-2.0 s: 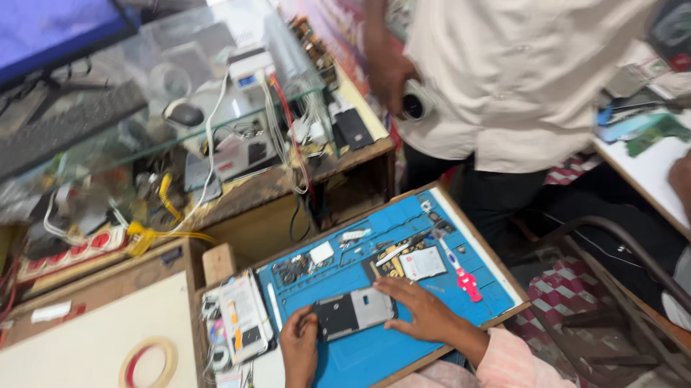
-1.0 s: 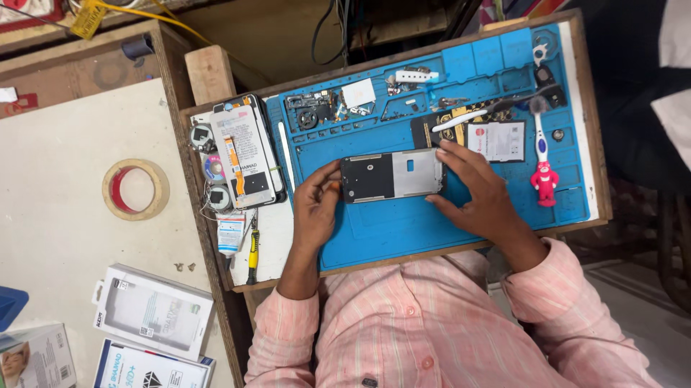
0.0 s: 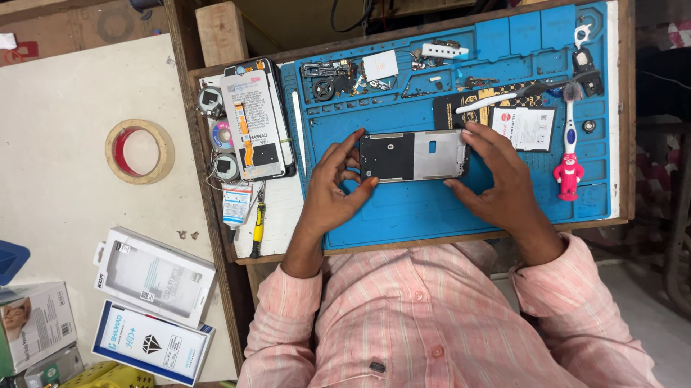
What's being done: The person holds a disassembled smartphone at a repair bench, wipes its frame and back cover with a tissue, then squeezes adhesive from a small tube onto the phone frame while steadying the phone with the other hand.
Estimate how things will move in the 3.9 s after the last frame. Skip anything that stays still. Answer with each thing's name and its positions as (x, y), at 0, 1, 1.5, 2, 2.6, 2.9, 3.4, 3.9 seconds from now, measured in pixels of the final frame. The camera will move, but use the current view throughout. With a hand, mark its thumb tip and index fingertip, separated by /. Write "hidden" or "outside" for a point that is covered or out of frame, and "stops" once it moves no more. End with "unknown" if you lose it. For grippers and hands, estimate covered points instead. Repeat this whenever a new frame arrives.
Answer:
black and silver phone frame: (412, 155) (414, 161) (413, 161) (412, 161) (408, 165) (398, 174) (395, 175) (394, 179)
left hand: (375, 180)/(363, 129) (385, 198)/(363, 129) (385, 198)/(362, 133) (382, 199)/(360, 135) (379, 202)/(356, 141) (376, 210)/(354, 151) (372, 210)/(350, 152) (369, 212)/(353, 154)
right hand: (448, 182)/(464, 134) (450, 186)/(471, 129) (451, 186)/(481, 124) (449, 188)/(499, 118) (447, 191)/(491, 116) (437, 204)/(453, 145) outside (518, 179)/(517, 167)

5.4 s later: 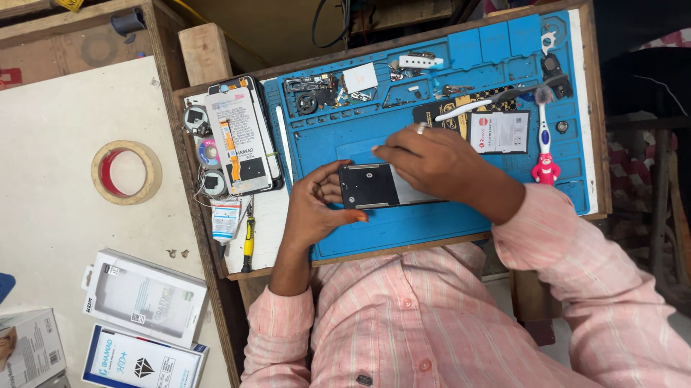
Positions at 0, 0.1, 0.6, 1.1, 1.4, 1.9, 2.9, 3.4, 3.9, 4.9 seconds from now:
small metal blade: (375, 150) hidden hidden hidden hidden hidden hidden hidden hidden (464, 148)
right hand: (393, 161)/(379, 153) (379, 166)/(370, 159) (371, 176)/(360, 167) (410, 181)/(419, 175) (452, 173)/(453, 169) (373, 172)/(369, 167) (455, 176)/(451, 171) (366, 176)/(361, 169) (395, 173)/(390, 167) (468, 155)/(465, 148)

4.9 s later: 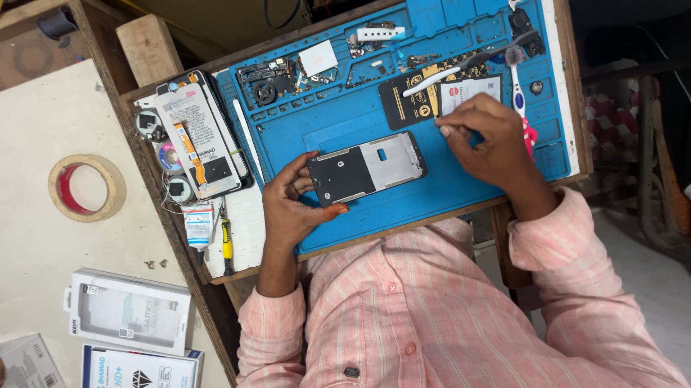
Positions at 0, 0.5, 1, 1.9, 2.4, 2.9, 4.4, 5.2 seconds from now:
small metal blade: (437, 122) (442, 130) (441, 136) hidden hidden (431, 115) hidden (480, 139)
left hand: (348, 207)/(315, 151) (344, 203)/(314, 150) (351, 211)/(322, 144) (352, 206)/(326, 144) (355, 207)/(327, 149) (350, 207)/(322, 152) (354, 204)/(321, 151) (337, 190)/(315, 139)
right hand: (443, 128)/(440, 121) (450, 141)/(446, 134) (450, 142)/(444, 130) (333, 157)/(339, 154) (395, 136)/(405, 141) (440, 114)/(440, 109) (444, 167)/(445, 163) (500, 105)/(528, 87)

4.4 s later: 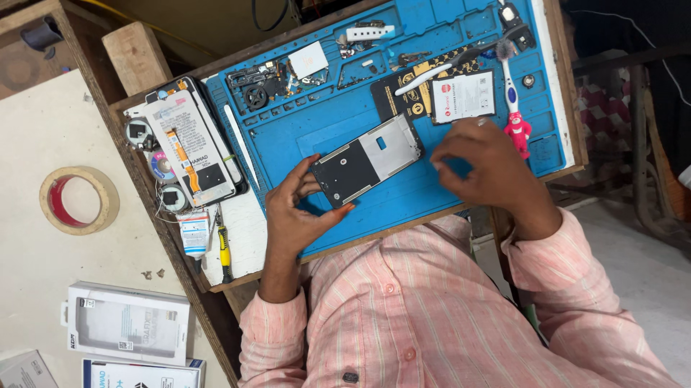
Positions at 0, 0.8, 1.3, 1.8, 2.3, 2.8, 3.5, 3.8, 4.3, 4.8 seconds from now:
toothbrush with pink bear handle: (513, 102) (505, 91) (379, 155) (383, 150) (358, 167) (368, 175) (450, 166) (445, 137) (437, 196) (518, 134)
left hand: (351, 205)/(315, 153) (333, 191)/(309, 141) (334, 170)/(317, 143) (335, 171)/(320, 143) (330, 174)/(319, 144) (331, 172)/(320, 146) (328, 176)/(315, 146) (329, 177)/(316, 147) (332, 182)/(316, 154) (333, 185)/(316, 157)
right hand: (439, 165)/(440, 160) (493, 100)/(520, 80) (375, 165)/(361, 151) (375, 157)/(370, 144) (351, 178)/(348, 163) (360, 179)/(353, 164) (445, 177)/(446, 158) (433, 145)/(431, 126) (428, 210)/(423, 189) (524, 147)/(524, 125)

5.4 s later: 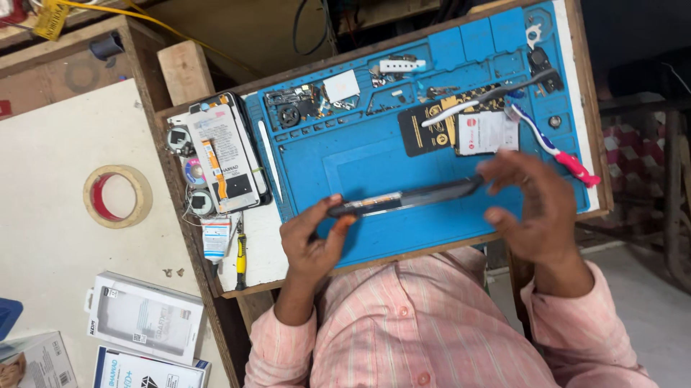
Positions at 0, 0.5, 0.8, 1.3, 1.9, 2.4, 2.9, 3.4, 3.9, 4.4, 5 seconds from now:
black and silver phone frame: (404, 199) (408, 196) (389, 194) (382, 197) (374, 198) (373, 194) (375, 202) (371, 205) (362, 207) (364, 208) (380, 221)
left hand: (349, 217)/(334, 196) (348, 193)/(338, 157) (356, 197)/(337, 149) (353, 195)/(336, 151) (336, 183)/(333, 149) (335, 183)/(327, 150) (343, 207)/(315, 169) (337, 217)/(304, 179) (326, 218)/(295, 183) (328, 228)/(295, 197) (357, 256)/(315, 232)
right hand: (480, 204)/(500, 152) (460, 212)/(466, 169) (443, 234)/(447, 211) (428, 247)/(437, 220) (431, 245)/(424, 208) (436, 234)/(423, 201) (443, 214)/(420, 199) (440, 210)/(413, 200) (460, 190)/(398, 200) (468, 188)/(401, 197) (480, 182)/(410, 191)

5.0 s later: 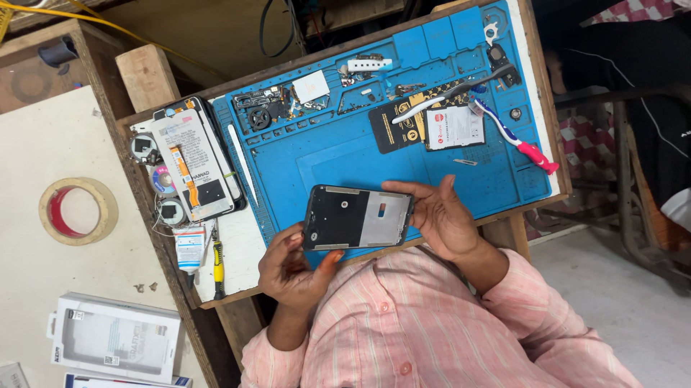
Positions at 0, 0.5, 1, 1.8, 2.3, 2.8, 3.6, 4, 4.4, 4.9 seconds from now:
black and silver phone frame: (357, 219) (343, 209) (348, 219) (357, 193) (363, 182) (371, 174) (358, 188) stops
left hand: (337, 256)/(293, 235) (314, 240)/(273, 224) (328, 259)/(283, 247) (314, 219)/(287, 196) (345, 219)/(306, 169) (362, 196)/(330, 155) (334, 207)/(317, 182) (342, 223)/(321, 195) (353, 226)/(324, 174) (353, 223)/(327, 178)
right hand: (451, 175)/(386, 188) (421, 192)/(385, 180) (401, 203)/(384, 180) (405, 213)/(403, 158) (410, 203)/(400, 140) (433, 175)/(429, 103) (373, 324)/(317, 286) (417, 235)/(416, 199) (466, 149)/(472, 124) (500, 146)/(514, 125)

